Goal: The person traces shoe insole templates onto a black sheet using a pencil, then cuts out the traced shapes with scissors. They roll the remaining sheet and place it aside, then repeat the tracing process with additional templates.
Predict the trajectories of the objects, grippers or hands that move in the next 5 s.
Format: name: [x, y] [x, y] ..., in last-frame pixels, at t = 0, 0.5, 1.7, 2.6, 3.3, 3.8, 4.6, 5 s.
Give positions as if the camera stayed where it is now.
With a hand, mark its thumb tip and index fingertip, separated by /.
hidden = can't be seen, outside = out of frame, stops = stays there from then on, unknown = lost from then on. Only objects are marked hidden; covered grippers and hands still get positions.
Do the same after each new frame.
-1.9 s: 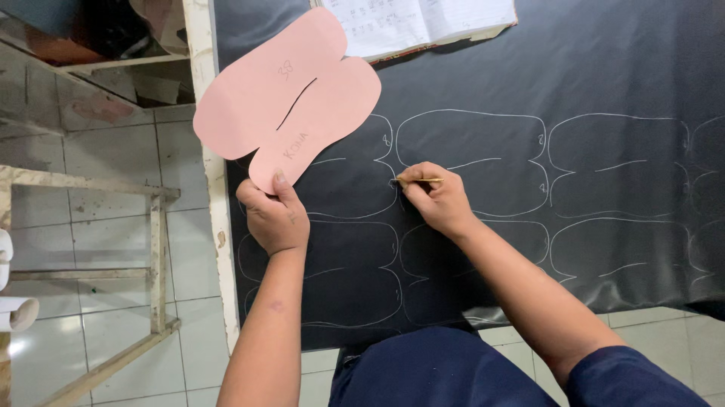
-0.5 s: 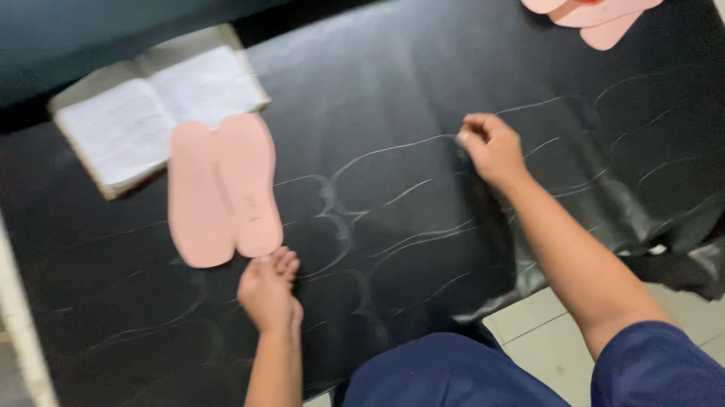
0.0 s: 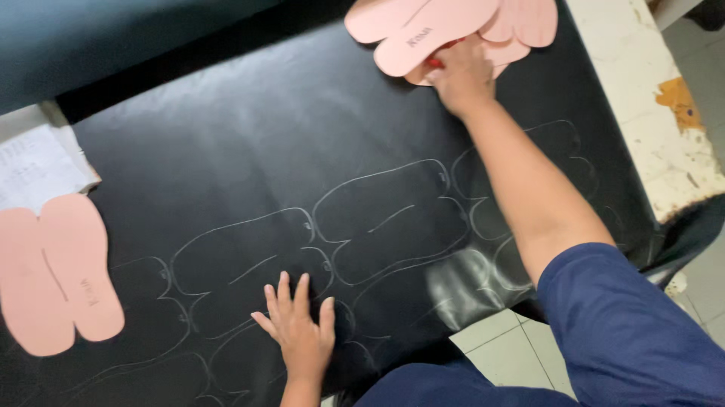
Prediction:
red-handled scissors: [436, 60] [461, 118] [628, 246] [675, 196] [658, 105] [676, 145] [688, 188] [692, 188]
black sheet with traced outlines: [261, 345] [261, 345] [261, 345] [303, 309] [358, 323] [357, 328] [361, 321] [360, 322]
left hand: [326, 301]/[298, 278] [329, 290]/[300, 264] [533, 282]/[551, 246] [571, 257]/[559, 249] [610, 161]/[608, 158] [639, 217]/[631, 214] [668, 236]/[651, 235] [673, 242]/[659, 244]
right hand: [432, 77]/[437, 60] [509, 101]/[483, 105] [586, 245]/[593, 244] [657, 217]/[666, 197] [654, 127]/[645, 121] [675, 164]/[659, 157] [691, 210]/[692, 197] [689, 206]/[687, 202]

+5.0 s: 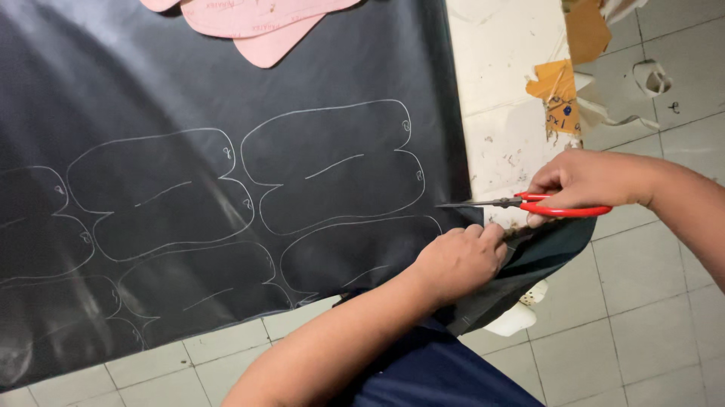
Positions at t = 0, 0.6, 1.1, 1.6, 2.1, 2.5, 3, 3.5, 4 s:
red-handled scissors: [526, 203] [487, 206] [470, 208] [450, 213] [426, 211] [407, 211] [404, 199] [379, 210] [349, 218]
black sheet with traced outlines: [204, 283] [195, 293] [184, 305] [174, 318] [157, 336] [163, 326] [174, 313] [167, 323] [149, 342]
left hand: [499, 259]/[489, 257] [504, 279]/[498, 274] [508, 297]/[499, 291] [511, 308]/[508, 302] [519, 330]/[520, 317] [514, 327]/[519, 318] [388, 248]/[393, 224] [387, 274]/[388, 268] [387, 300]/[388, 293]
right hand: [525, 223]/[536, 215] [493, 230]/[512, 215] [477, 231]/[491, 222] [451, 232]/[465, 224] [426, 232]/[442, 221] [413, 226]/[428, 222] [407, 217]/[426, 207] [382, 225]/[397, 217] [351, 232]/[367, 227]

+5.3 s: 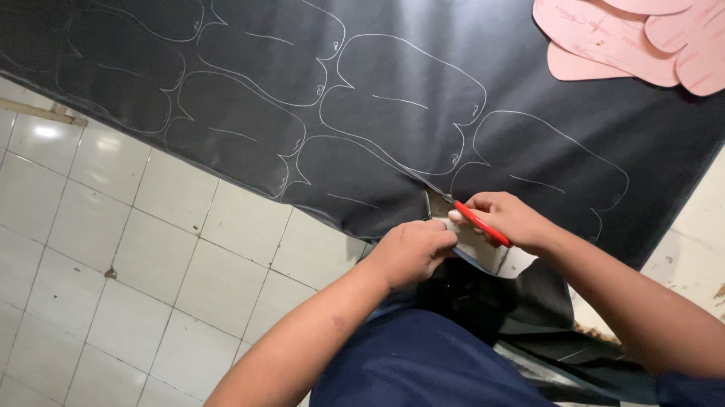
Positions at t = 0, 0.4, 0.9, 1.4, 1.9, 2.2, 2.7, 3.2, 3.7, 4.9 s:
red-handled scissors: [457, 206] [431, 188] [423, 178] [399, 163] [364, 144] [356, 142] [347, 136] [331, 130] [290, 108] [237, 72]
black sheet with traced outlines: [300, 164] [288, 162] [280, 155] [274, 156] [255, 150] [263, 154] [236, 137] [234, 134] [234, 138] [186, 121]
left hand: [451, 255]/[444, 249] [441, 268]/[437, 260] [415, 233]/[426, 193] [384, 207]/[385, 206] [383, 216]/[382, 217] [381, 206]/[383, 207] [326, 166]/[331, 165] [317, 175]/[316, 174] [318, 179]/[313, 175] [243, 139]/[243, 140]
right hand: [451, 215]/[461, 224] [424, 195]/[436, 208] [419, 186]/[433, 198] [392, 170]/[409, 182] [357, 150]/[380, 163] [350, 150]/[373, 162] [342, 144]/[359, 156] [323, 137]/[342, 153] [280, 110]/[305, 129] [229, 76]/[255, 95]

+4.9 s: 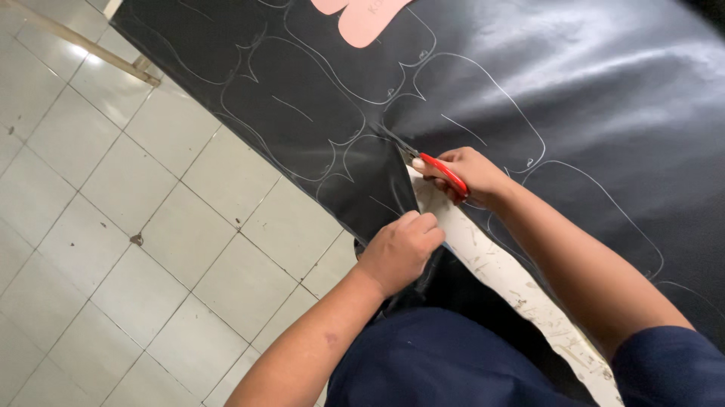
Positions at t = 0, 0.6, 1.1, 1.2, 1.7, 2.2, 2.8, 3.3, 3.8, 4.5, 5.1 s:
red-handled scissors: [421, 157] [410, 141] [387, 126] [388, 125] [365, 102] [355, 89] [340, 69] [309, 38] [298, 33] [263, 4] outside
black sheet with traced outlines: [374, 203] [388, 208] [367, 199] [369, 195] [368, 191] [356, 171] [335, 149] [321, 146] [302, 122] [276, 110] [269, 107]
left hand: [429, 242]/[432, 245] [375, 162]/[383, 157] [373, 154]/[372, 157] [371, 157]/[371, 158] [360, 158]/[356, 161] [334, 122]/[334, 120] [318, 117]/[319, 116] [310, 119]/[312, 120] [285, 75]/[287, 73] [268, 72]/[275, 67] [266, 74]/[270, 68]
right hand: [417, 161]/[426, 180] [415, 151]/[424, 172] [394, 145]/[405, 165] [395, 148]/[406, 166] [373, 123]/[384, 145] [365, 111]/[377, 136] [354, 99]/[366, 120] [323, 65]/[337, 89] [315, 61]/[331, 84] [282, 36]/[302, 58] [261, 17]/[285, 43]

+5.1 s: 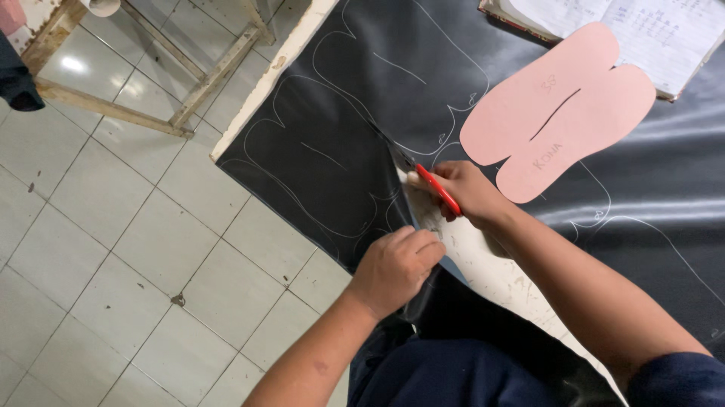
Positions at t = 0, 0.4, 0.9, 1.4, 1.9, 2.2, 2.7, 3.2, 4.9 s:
red-handled scissors: [417, 168] [405, 153] [392, 138] [390, 127] [380, 112] [340, 82] [388, 113] [402, 116] [402, 116]
black sheet with traced outlines: [447, 305] [419, 268] [403, 272] [401, 270] [398, 273] [389, 273] [395, 291] [429, 285] [724, 279]
left hand: [432, 255]/[437, 249] [395, 200]/[400, 198] [386, 204]/[394, 199] [381, 208]/[389, 201] [379, 212]/[389, 204] [382, 217]/[387, 209] [376, 228]/[383, 216] [366, 185]/[374, 178] [571, 216]/[559, 177]
right hand: [410, 173]/[432, 196] [397, 155]/[408, 178] [385, 141]/[396, 166] [383, 132]/[400, 154] [374, 119]/[393, 139] [331, 88]/[361, 111] [401, 133]/[411, 106] [530, 385]/[525, 328] unknown

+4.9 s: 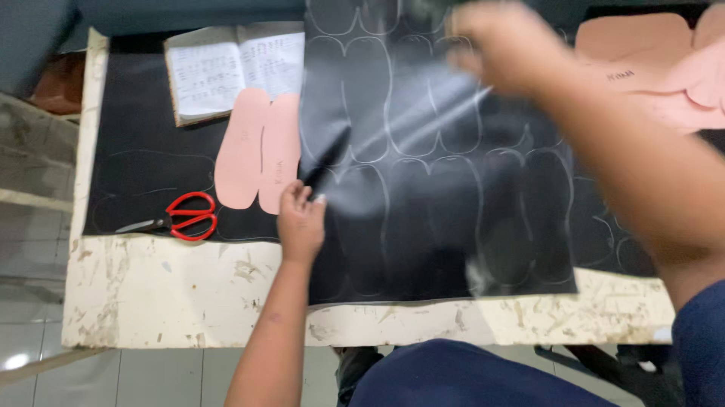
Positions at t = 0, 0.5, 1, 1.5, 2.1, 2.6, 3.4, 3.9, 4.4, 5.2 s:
black sheet with traced outlines: [436, 164] [428, 181] [427, 160] [429, 156] [424, 147] [429, 129] [454, 110] [447, 195] [441, 195] [453, 202]
left hand: [322, 198]/[302, 182] [309, 273]/[295, 246] [298, 266]/[274, 246] [383, 264]/[391, 249] [385, 253]/[386, 237] [392, 217]/[395, 205] [378, 145]/[385, 136] [365, 295]/[376, 287] [370, 297]/[369, 275] [363, 299]/[356, 283]

